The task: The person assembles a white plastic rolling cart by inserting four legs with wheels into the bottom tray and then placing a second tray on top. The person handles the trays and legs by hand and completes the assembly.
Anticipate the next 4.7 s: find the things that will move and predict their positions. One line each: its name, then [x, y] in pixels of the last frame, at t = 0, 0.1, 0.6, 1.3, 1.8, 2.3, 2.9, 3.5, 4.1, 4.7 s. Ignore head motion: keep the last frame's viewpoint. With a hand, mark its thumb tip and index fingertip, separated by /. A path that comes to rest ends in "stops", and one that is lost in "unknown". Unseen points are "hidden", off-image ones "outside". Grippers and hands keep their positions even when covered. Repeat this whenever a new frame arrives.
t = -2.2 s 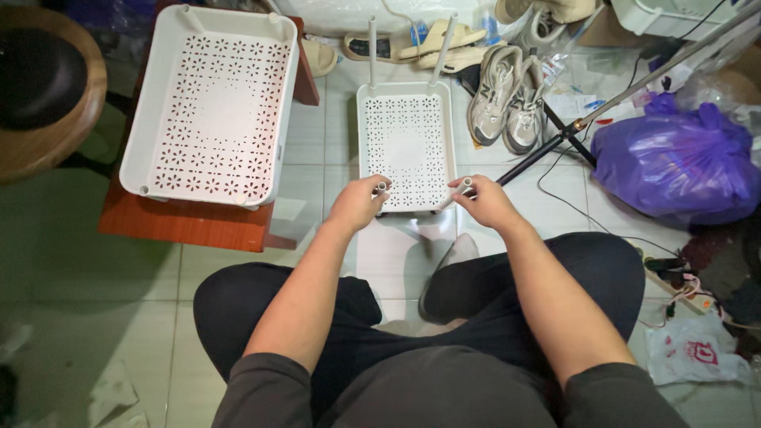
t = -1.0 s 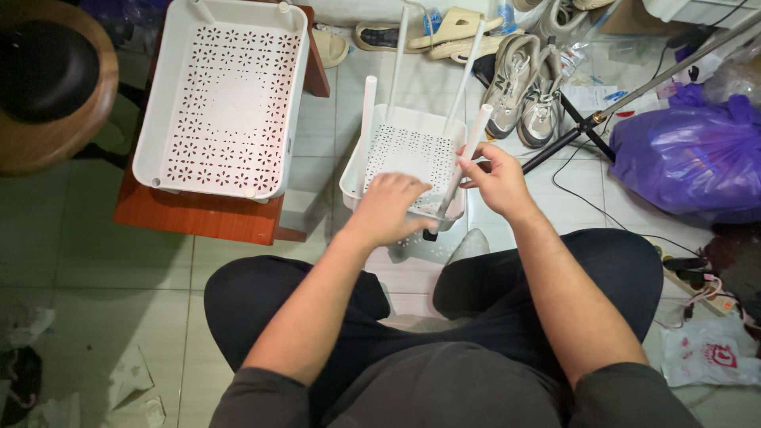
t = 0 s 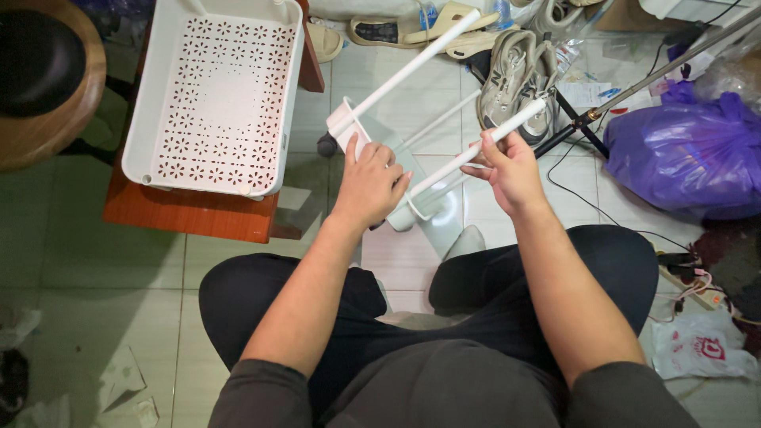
white perforated tray with black wheels: [371, 166] [372, 163] [375, 146] [381, 141] [377, 144] [381, 142] [379, 148] [360, 158] [359, 153] [363, 149]
white plastic pole: [473, 151] [475, 154] [469, 161] [467, 181] [466, 189] [470, 182] [450, 140] [362, 108] [243, 82] [273, 93]
white plastic pole: [411, 67] [419, 65] [428, 72] [460, 87] stops
white plastic pole: [440, 119] [441, 123] [428, 139] [435, 152] stops
white plastic pole: [446, 190] [445, 192] [446, 195] [427, 211] hidden hidden hidden hidden hidden hidden
left hand: [409, 176]/[398, 178] [411, 174]/[397, 175] [425, 193]/[403, 165] [409, 198]/[413, 146] [409, 231]/[398, 143] [405, 217]/[402, 140] [399, 198]/[396, 138] [371, 141]/[368, 122] [255, 92]/[247, 74] [275, 125]/[264, 109]
right hand: [488, 137]/[483, 136] [491, 139]/[486, 137] [492, 145]/[488, 145] [425, 190]/[425, 177] [401, 192]/[400, 186] [400, 199]/[415, 193] [425, 199]/[405, 197] [393, 218]/[357, 217] [385, 216]/[371, 208] [388, 218]/[379, 210]

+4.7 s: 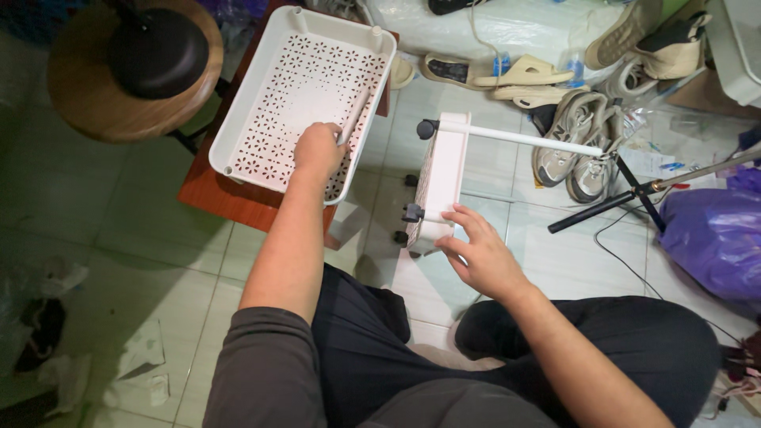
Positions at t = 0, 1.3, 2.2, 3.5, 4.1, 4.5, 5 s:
white perforated tray with black wheels: [436, 185] [446, 183] [448, 181] [428, 190] [431, 186] [433, 186] [434, 207]
white plastic pole: [353, 119] [342, 146] stops
white plastic pole: [533, 140] [535, 141] [537, 150] [347, 97] [330, 124] [338, 132] [339, 144]
white plastic pole: [487, 197] [487, 197] [487, 197] [487, 197] [487, 190] [487, 184] [487, 178]
white plastic pole: hidden [476, 251] [476, 251] [476, 251] [476, 251] [476, 251] [523, 237]
left hand: [347, 147]/[339, 131] [469, 174]/[462, 132] [468, 174]/[462, 133] [349, 122]/[345, 106] [331, 148]/[322, 136] [332, 144]/[323, 129] [420, 151]/[409, 165]
right hand: [447, 254]/[440, 245] [479, 147]/[480, 128] [477, 137]/[472, 134] [460, 170]/[470, 130] [443, 206]/[450, 176] [442, 209]/[447, 177] [445, 245]/[454, 226]

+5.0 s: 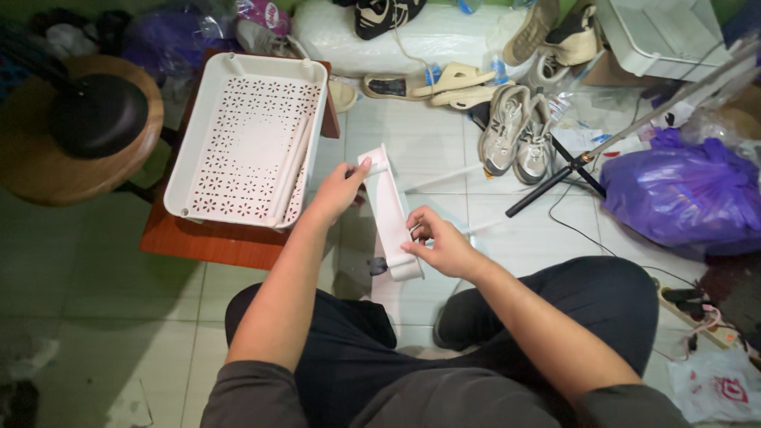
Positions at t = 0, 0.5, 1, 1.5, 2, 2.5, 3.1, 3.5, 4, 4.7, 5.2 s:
white perforated tray with black wheels: [388, 213] [415, 232] [435, 244] [421, 194] [406, 187] [411, 183] stops
white plastic pole: [442, 178] [437, 154] [474, 153] [505, 83] [497, 185] [496, 210] [491, 216] [492, 223] [493, 223] [469, 211] [431, 209]
white plastic pole: [482, 227] [485, 189] [489, 145] [493, 93] [477, 113] [481, 128] [481, 139] stops
left hand: [367, 163]/[362, 177] [410, 200]/[391, 201] [450, 293]/[441, 267] [409, 291]/[411, 269] [417, 245]/[414, 182] [424, 248]/[427, 202] [419, 250]/[423, 198] [429, 255]/[426, 196] [428, 252]/[426, 198] [428, 250]/[425, 194] [427, 228]/[419, 226]
right hand: [404, 247]/[409, 228] [460, 194]/[435, 206] [427, 157]/[413, 173] [421, 197]/[418, 171] [416, 254]/[412, 243] [417, 256]/[414, 247] [434, 231]/[434, 209] [437, 230]/[434, 216] [438, 226]/[434, 215] [459, 213]/[455, 195] [448, 169]/[457, 147]

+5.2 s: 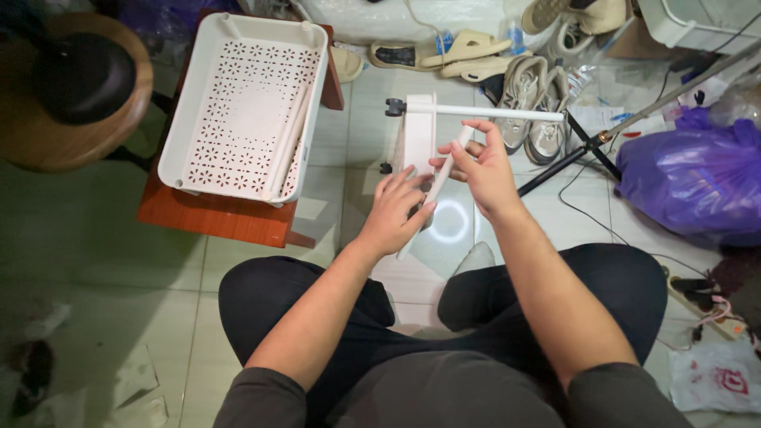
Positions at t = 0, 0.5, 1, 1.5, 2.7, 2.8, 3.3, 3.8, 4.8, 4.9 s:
white perforated tray with black wheels: [417, 157] [403, 164] [397, 169] [398, 167] [414, 201] [413, 201] [414, 202] [414, 201] [408, 201] [407, 201]
white plastic pole: [436, 188] [392, 152] [266, 97] [273, 125] [278, 136] stops
white plastic pole: [499, 113] [499, 113] [499, 113] [499, 113] [499, 113] [491, 145] [494, 151] [495, 153] [496, 161] [460, 136]
left hand: [432, 208]/[423, 206] [395, 164]/[392, 170] [279, 105]/[273, 115] [279, 138]/[266, 140] [437, 203]/[425, 156] [437, 203]/[425, 158] [437, 204]/[427, 158] [435, 205]/[426, 160] [430, 198]/[411, 146] [429, 199]/[410, 148]
right hand: [456, 146]/[466, 124] [423, 185]/[435, 144] [423, 189]/[419, 183] [424, 188]/[420, 183] [450, 183]/[452, 170] [448, 166]/[450, 147] [437, 159]/[436, 145] [437, 155]/[435, 148] [433, 151]/[440, 146] [440, 130]/[444, 129]

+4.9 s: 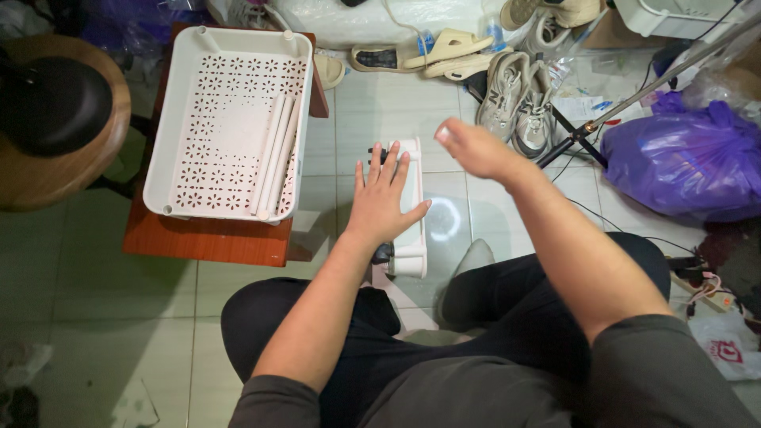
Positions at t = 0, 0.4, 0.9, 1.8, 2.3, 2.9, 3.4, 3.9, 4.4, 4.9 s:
white perforated tray with black wheels: [405, 208] [404, 210] [401, 212] [397, 212] [398, 207] [418, 196] [435, 188] [442, 155] [451, 141] [436, 173]
white plastic pole: [458, 140] [437, 163] [410, 173] [252, 145] [257, 144] stops
left hand: [428, 205]/[405, 154] [416, 178]/[414, 162] [406, 191]/[406, 173] [254, 154]/[244, 146] [260, 162]/[249, 153] [310, 148]/[299, 134] [371, 141]/[380, 151] [373, 168]/[374, 151] [386, 182]/[386, 154] [382, 222]/[381, 195]
right hand: [435, 135]/[438, 133] [467, 87]/[459, 93] [448, 110]/[441, 114] [430, 196]/[429, 179] [411, 211]/[409, 198] [420, 201]/[415, 181] [451, 213]/[441, 194] [479, 174]/[474, 156] [503, 184]/[510, 151] [490, 209]/[482, 186]

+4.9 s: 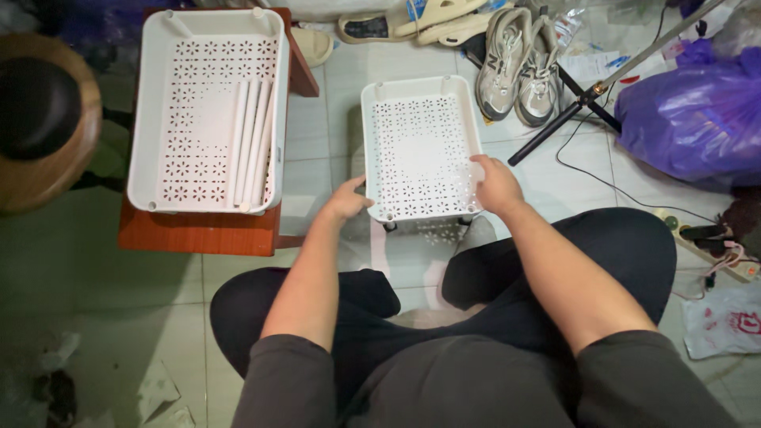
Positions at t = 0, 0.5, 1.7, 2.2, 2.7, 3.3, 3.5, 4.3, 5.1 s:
white perforated tray with black wheels: [421, 150] [416, 153] [409, 164] [396, 181] stops
white perforated tray without wheels: [209, 113] [209, 113] [209, 113] [209, 113] [193, 118] [253, 81] [299, 80] [367, 120] [370, 132]
white plastic pole: [264, 144] [264, 144] [264, 144] [264, 144] [264, 144] [290, 122] [309, 129] [370, 171] [393, 198]
white plastic pole: [256, 144] [256, 144] [256, 144] [256, 144] [256, 144] [269, 126] [294, 124] [361, 163] [391, 188]
white plastic pole: [246, 141] [246, 141] [246, 141] [246, 141] [246, 141] [255, 124] [282, 117] [335, 139] [386, 180]
white plastic pole: [235, 141] [235, 141] [235, 141] [235, 141] [235, 141] [239, 120] [267, 109] [322, 134] [381, 173]
left hand: [372, 204]/[370, 176] [367, 211]/[364, 181] [362, 172]/[366, 157] [269, 168]/[251, 143] [262, 179]/[259, 163] [288, 179]/[293, 168] [307, 191]/[315, 174] [350, 200]/[344, 178] [366, 217]/[372, 172]
right hand: [482, 184]/[473, 159] [469, 193]/[466, 173] [451, 209]/[457, 186] [434, 208]/[435, 188] [404, 205]/[402, 187] [383, 172]/[370, 132] [395, 153]/[373, 116] [439, 172]/[430, 170] [444, 196]/[436, 189]

